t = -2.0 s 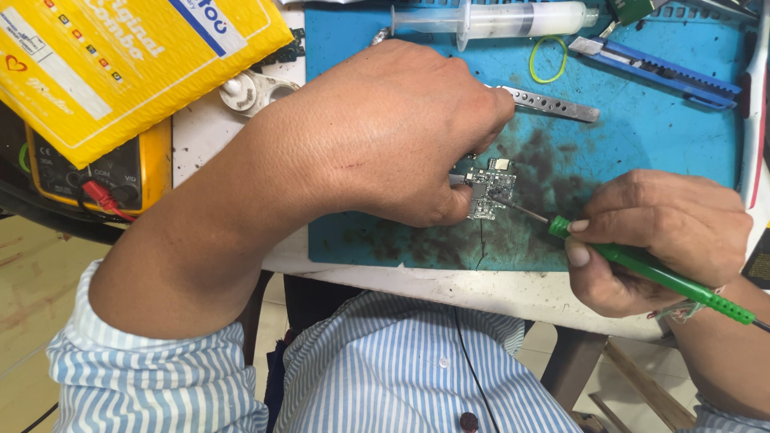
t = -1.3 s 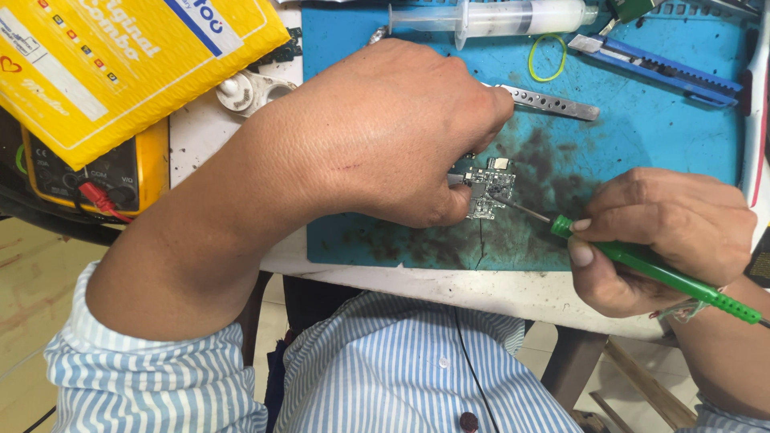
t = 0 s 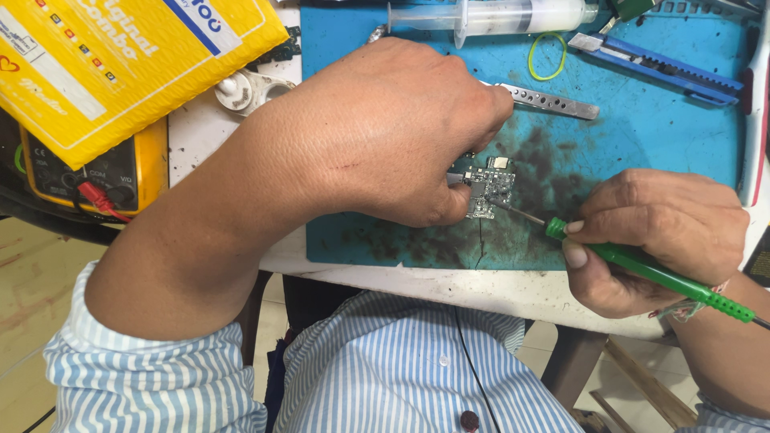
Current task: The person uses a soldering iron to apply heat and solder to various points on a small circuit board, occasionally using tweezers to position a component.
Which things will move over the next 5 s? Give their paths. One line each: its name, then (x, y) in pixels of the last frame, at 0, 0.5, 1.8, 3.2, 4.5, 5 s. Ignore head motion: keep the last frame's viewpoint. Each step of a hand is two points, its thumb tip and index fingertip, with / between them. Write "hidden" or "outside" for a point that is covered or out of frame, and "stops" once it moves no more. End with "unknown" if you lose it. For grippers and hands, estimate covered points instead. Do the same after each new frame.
green soldering iron: (634, 261) (634, 262) (651, 258) (676, 241) (639, 248) (636, 249)
left hand: (448, 192)/(464, 129) (448, 192)/(466, 127) (456, 208)/(471, 140) (447, 195)/(511, 144) (440, 200)/(488, 137) (439, 201)/(489, 138)
right hand: (572, 225)/(584, 218) (572, 226)/(584, 218) (581, 226)/(600, 217) (610, 213)/(624, 203) (573, 218)/(588, 208) (567, 219)/(583, 210)

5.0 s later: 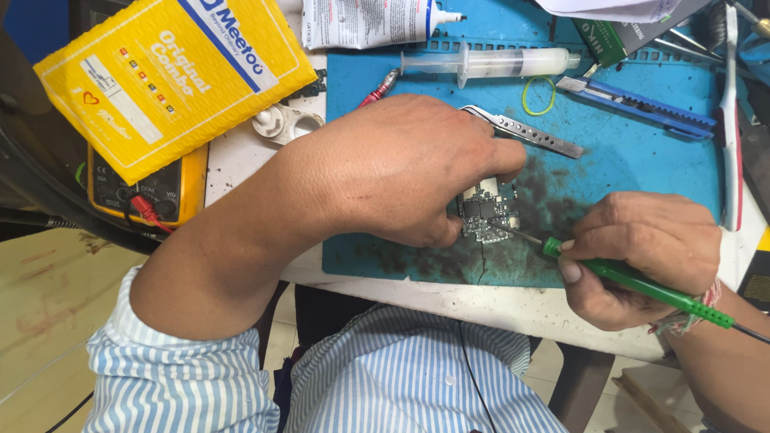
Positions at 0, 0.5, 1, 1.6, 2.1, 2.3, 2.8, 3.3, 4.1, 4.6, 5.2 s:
green soldering iron: (623, 277) (614, 278) (639, 275) (633, 275) (623, 281) (617, 278) stops
left hand: (445, 228)/(489, 174) (443, 228)/(489, 175) (450, 229)/(483, 189) stops
right hand: (562, 248)/(575, 240) (561, 253)/(572, 242) (581, 244)/(591, 236) (573, 247)/(585, 237) (566, 252)/(576, 243) (560, 252)/(570, 245) stops

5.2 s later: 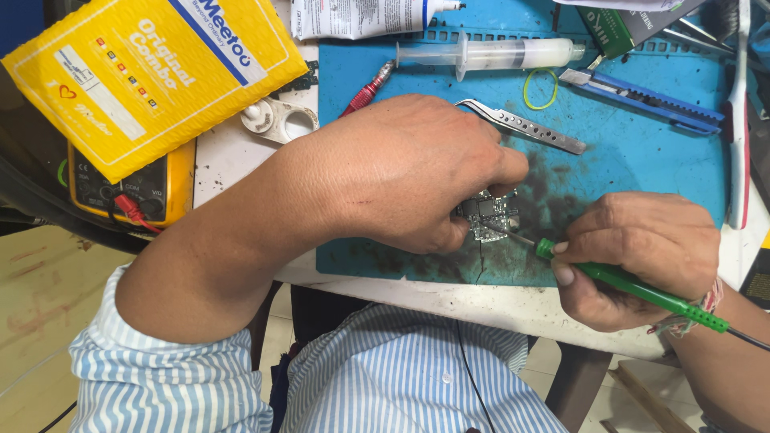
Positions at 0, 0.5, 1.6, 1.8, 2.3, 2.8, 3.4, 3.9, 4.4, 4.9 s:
green soldering iron: (617, 278) (619, 279) (663, 292) (713, 288) (718, 237) (705, 249) (647, 255) (638, 256) stops
small circuit board: (487, 210) (487, 210) (488, 210) (489, 208) (487, 201) (492, 197) stops
left hand: (445, 228)/(483, 186) (445, 229)/(481, 187) (445, 226)/(480, 185) (452, 228)/(508, 178) (464, 225)/(496, 152) (469, 223)/(484, 145) (463, 209)/(479, 144) stops
right hand: (559, 251)/(569, 244) (560, 251)/(569, 242) (601, 256)/(613, 247) (665, 280)/(670, 255) (751, 229)/(706, 205) (645, 214)/(667, 202) (575, 226)/(597, 217) (567, 228)/(588, 219) stops

